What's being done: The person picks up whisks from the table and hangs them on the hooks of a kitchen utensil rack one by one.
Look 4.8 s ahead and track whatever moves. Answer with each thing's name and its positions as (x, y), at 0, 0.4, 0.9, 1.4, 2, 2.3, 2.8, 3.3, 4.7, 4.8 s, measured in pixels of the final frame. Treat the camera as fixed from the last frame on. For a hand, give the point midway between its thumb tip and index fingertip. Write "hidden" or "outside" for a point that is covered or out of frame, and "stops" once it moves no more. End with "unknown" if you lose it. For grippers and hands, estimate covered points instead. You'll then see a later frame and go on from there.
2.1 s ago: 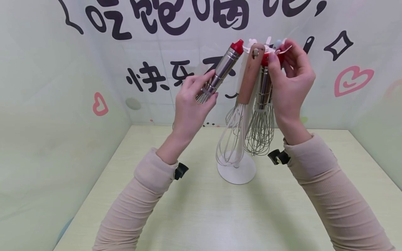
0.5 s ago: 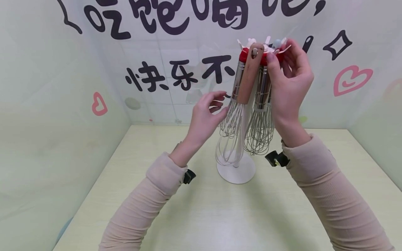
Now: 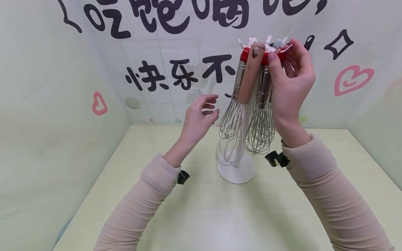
left hand: (212, 104) (196, 109) (181, 115) (174, 120) (167, 132) (165, 137) (167, 144) (168, 147) (167, 155) (167, 155)
right hand: (273, 46) (273, 45) (273, 45) (274, 45) (275, 45) (275, 45) (278, 45) (279, 45) (282, 43) (282, 43)

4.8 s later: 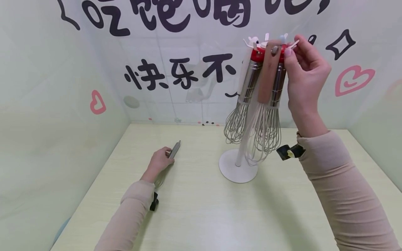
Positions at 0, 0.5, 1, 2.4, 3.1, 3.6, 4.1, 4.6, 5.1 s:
small slim steel whisk: (169, 161) (168, 160) (168, 151) (176, 135) (182, 129) (187, 123) (192, 116) (196, 109) (200, 102)
left hand: (167, 155) (166, 154) (166, 143) (176, 125) (182, 119) (187, 113) (191, 107) (195, 99) (199, 93)

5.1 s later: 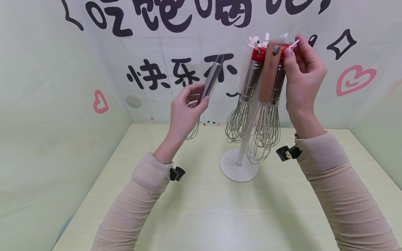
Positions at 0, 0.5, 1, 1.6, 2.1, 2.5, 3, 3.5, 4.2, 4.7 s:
small slim steel whisk: (202, 101) (206, 96) (210, 91) (214, 89) (218, 87) (219, 87) (221, 87) (223, 88) (224, 89) (226, 90)
left hand: (201, 92) (206, 87) (209, 84) (213, 81) (216, 80) (217, 79) (219, 78) (221, 79) (226, 82) (225, 83)

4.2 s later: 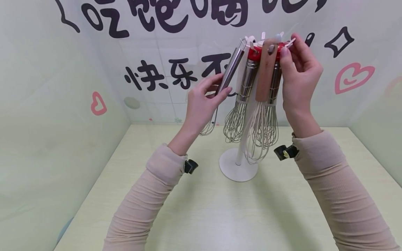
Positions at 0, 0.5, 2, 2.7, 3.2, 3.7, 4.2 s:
small slim steel whisk: (221, 89) (223, 89) (230, 90) (231, 90) (232, 92) stops
left hand: (222, 82) (222, 83) (225, 87) (227, 89) (223, 89) (205, 87) (182, 95)
right hand: (282, 42) (282, 42) (282, 42) (283, 42) (284, 42) (301, 40) (313, 59)

